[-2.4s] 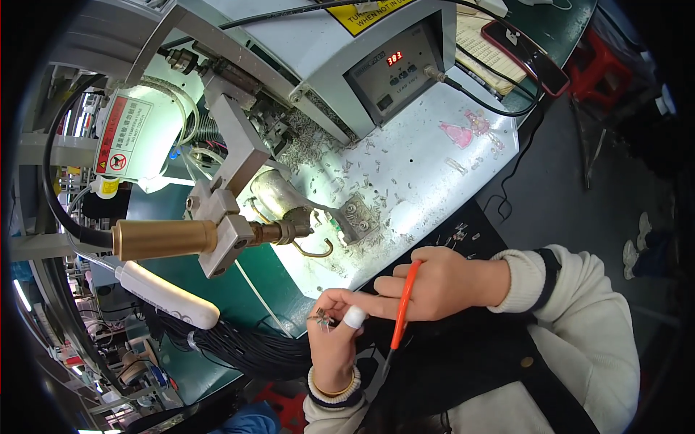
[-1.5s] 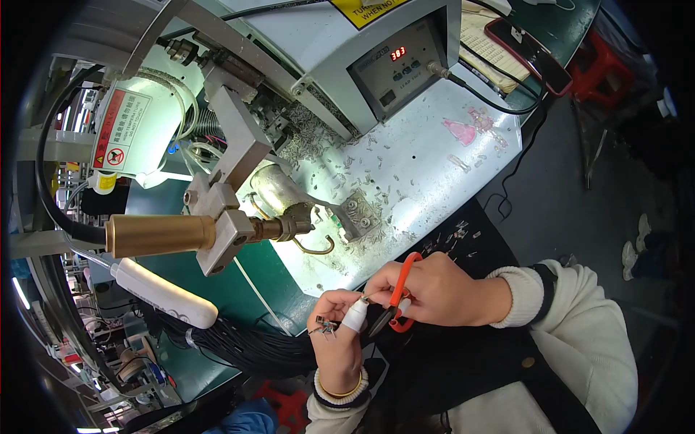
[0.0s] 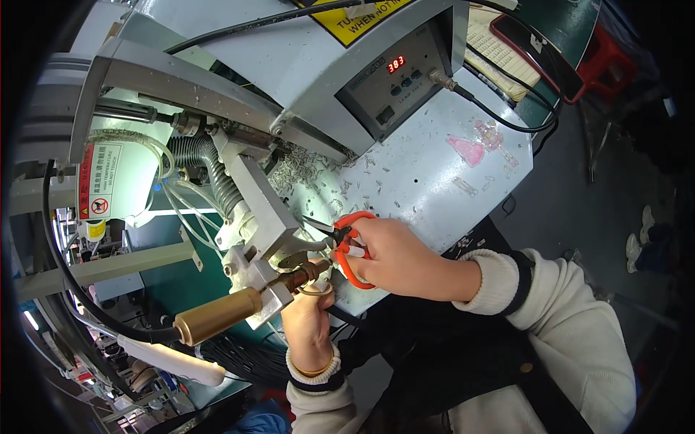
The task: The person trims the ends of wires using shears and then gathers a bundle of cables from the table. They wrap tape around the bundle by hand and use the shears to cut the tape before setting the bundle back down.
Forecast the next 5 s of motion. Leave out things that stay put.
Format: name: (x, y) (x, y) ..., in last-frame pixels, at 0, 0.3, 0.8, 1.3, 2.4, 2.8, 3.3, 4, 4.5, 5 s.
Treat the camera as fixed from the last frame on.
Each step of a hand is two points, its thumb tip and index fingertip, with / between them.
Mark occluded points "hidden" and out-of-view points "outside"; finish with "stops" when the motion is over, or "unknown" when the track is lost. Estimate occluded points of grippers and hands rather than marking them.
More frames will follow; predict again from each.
red-handled shears: (345, 243) (364, 254) (387, 313) (394, 337) (400, 327) (396, 295) (345, 234) (377, 251) (395, 296) (398, 300)
few black cables with metal connectors: (329, 271) (329, 285) (370, 330) (359, 336) (361, 332) (328, 281) (326, 270) (347, 296) (373, 327) (372, 331)
left hand: (319, 275)/(316, 261) (327, 287)/(328, 275) (385, 330)/(377, 316) (359, 336)/(353, 330) (356, 336)/(349, 332) (328, 287)/(328, 282) (320, 272)/(321, 263) (335, 298)/(336, 285) (380, 333)/(372, 325) (368, 335)/(360, 336)
right hand: (344, 258)/(350, 243) (358, 269)/(358, 256) (382, 325)/(380, 313) (375, 335)/(375, 325) (388, 342)/(402, 321) (373, 308)/(387, 298) (340, 251)/(349, 246) (363, 268)/(362, 253) (382, 317)/(390, 309) (369, 316)/(393, 336)

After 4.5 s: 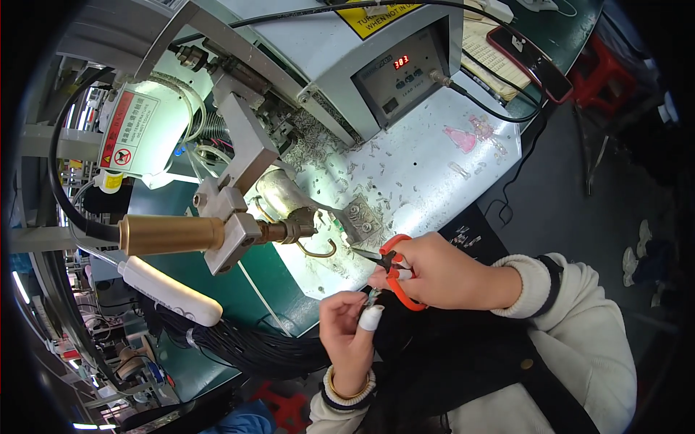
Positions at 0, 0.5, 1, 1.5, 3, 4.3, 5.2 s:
red-handled shears: (393, 267) (397, 269) (384, 278) (390, 309) (403, 304) (349, 211) (379, 238)
few black cables with metal connectors: (371, 298) (370, 302) (366, 301) (350, 305) (358, 307) (329, 234) (336, 275)
left hand: (377, 307)/(369, 298) (365, 308)/(358, 308) (360, 305)/(354, 303) (357, 308)/(350, 298) (360, 309)/(347, 301) (326, 241)/(324, 236) (345, 275)/(345, 265)
right hand: (380, 287)/(388, 280) (368, 283)/(391, 307) (365, 287)/(387, 300) (377, 312)/(382, 299) (379, 306)/(379, 296) (349, 227)/(355, 218) (373, 253)/(371, 241)

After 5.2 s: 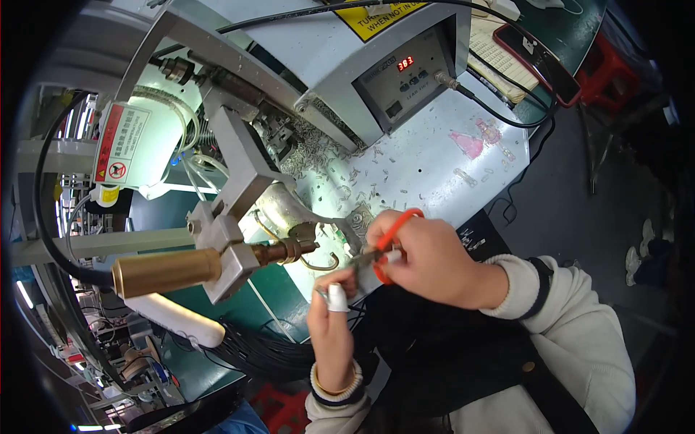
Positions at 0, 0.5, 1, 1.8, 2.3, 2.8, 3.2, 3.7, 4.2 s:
red-handled shears: (382, 250) (394, 288) (405, 334) (402, 318) (400, 304) (351, 217) (348, 223) (372, 249) (403, 315)
few black cables with metal connectors: (339, 286) (369, 316) (367, 318) (363, 312) (353, 294) (333, 247) (329, 252) (341, 274) hidden
left hand: (348, 286)/(348, 275) (368, 315)/(354, 307) (368, 321)/(362, 311) (359, 324)/(347, 314) (346, 300)/(343, 291) (324, 253)/(324, 246) (325, 258)/(319, 245) (330, 282)/(334, 268) (339, 335)/(337, 320)
right hand: (377, 266)/(374, 253) (391, 312)/(388, 308) (400, 312)/(389, 307) (393, 327)/(417, 312) (387, 310)/(407, 303) (351, 239)/(358, 237) (353, 241)/(351, 227) (360, 264)/(363, 258) (398, 296)/(398, 291)

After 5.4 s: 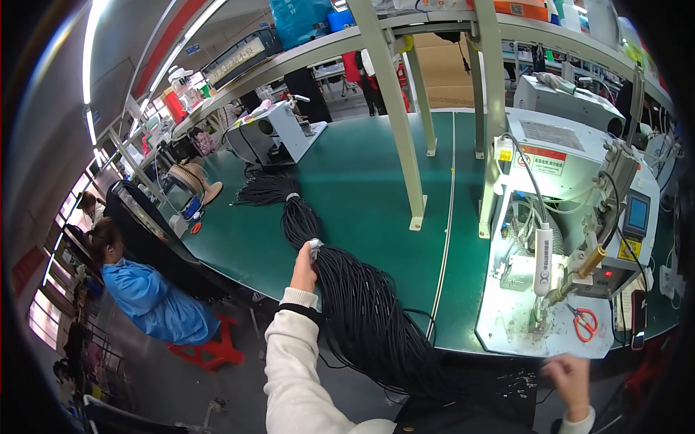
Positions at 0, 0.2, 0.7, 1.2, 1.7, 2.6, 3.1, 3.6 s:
large bundle of black cables: (345, 291) (337, 284) (321, 287) (357, 274) (408, 318) (373, 299) (407, 362) (352, 350)
left hand: (308, 241)/(316, 243) (292, 238)/(302, 236) (269, 316)/(270, 309) (395, 354)/(393, 339) (340, 321)/(340, 306) (387, 348)/(378, 324) (281, 305)/(257, 278) (264, 218)/(258, 211)
right hand: (551, 364)/(548, 363) (473, 338)/(466, 340) (322, 249)/(277, 266) (334, 307)/(307, 266) (348, 365)/(366, 294) (294, 334)/(288, 305) (355, 389)/(355, 342) (311, 317)/(317, 293)

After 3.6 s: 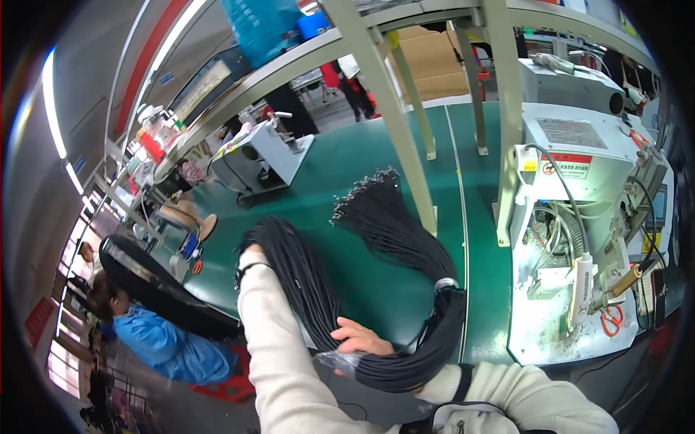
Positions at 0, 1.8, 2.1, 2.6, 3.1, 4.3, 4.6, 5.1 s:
large bundle of black cables: (396, 367) (370, 295) (363, 297) (397, 323) (418, 306) (444, 283) (465, 292) (410, 330)
left hand: (296, 234)/(289, 226) (438, 284)/(419, 270) (442, 274)/(422, 258) (422, 316)/(411, 295) (414, 216)/(455, 238) (412, 138)/(423, 126) (495, 148)/(470, 118) (339, 268)/(348, 258)
right hand: (357, 346)/(362, 324) (466, 297)/(456, 295) (477, 296)/(463, 296) (456, 258)/(424, 257) (417, 295)/(411, 292) (441, 321)/(425, 301) (458, 303)/(441, 293) (476, 283)/(462, 280)

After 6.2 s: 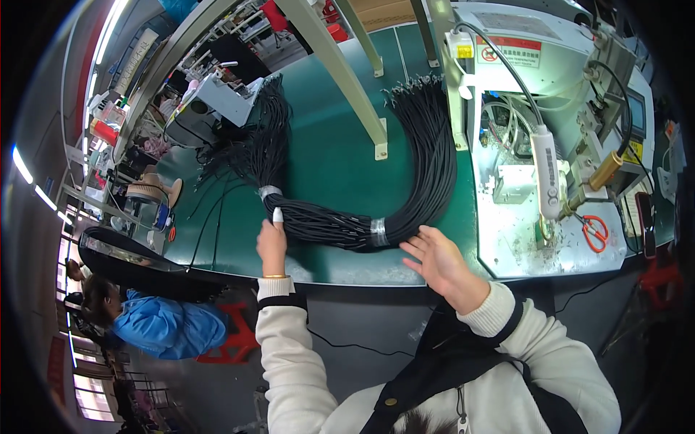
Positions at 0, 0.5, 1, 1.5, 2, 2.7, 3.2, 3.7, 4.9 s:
large bundle of black cables: (342, 230) (360, 231) (360, 231) (353, 240) stops
left hand: (283, 219)/(271, 222) (373, 211)/(373, 193) (416, 209)/(396, 195) (385, 227)/(365, 223) (386, 200)/(373, 188) (376, 220)/(376, 204) (223, 426)/(204, 419) (213, 411)/(220, 423) (373, 217)/(372, 214)
right hand: (426, 224)/(410, 226) (546, 320)/(538, 315) unknown

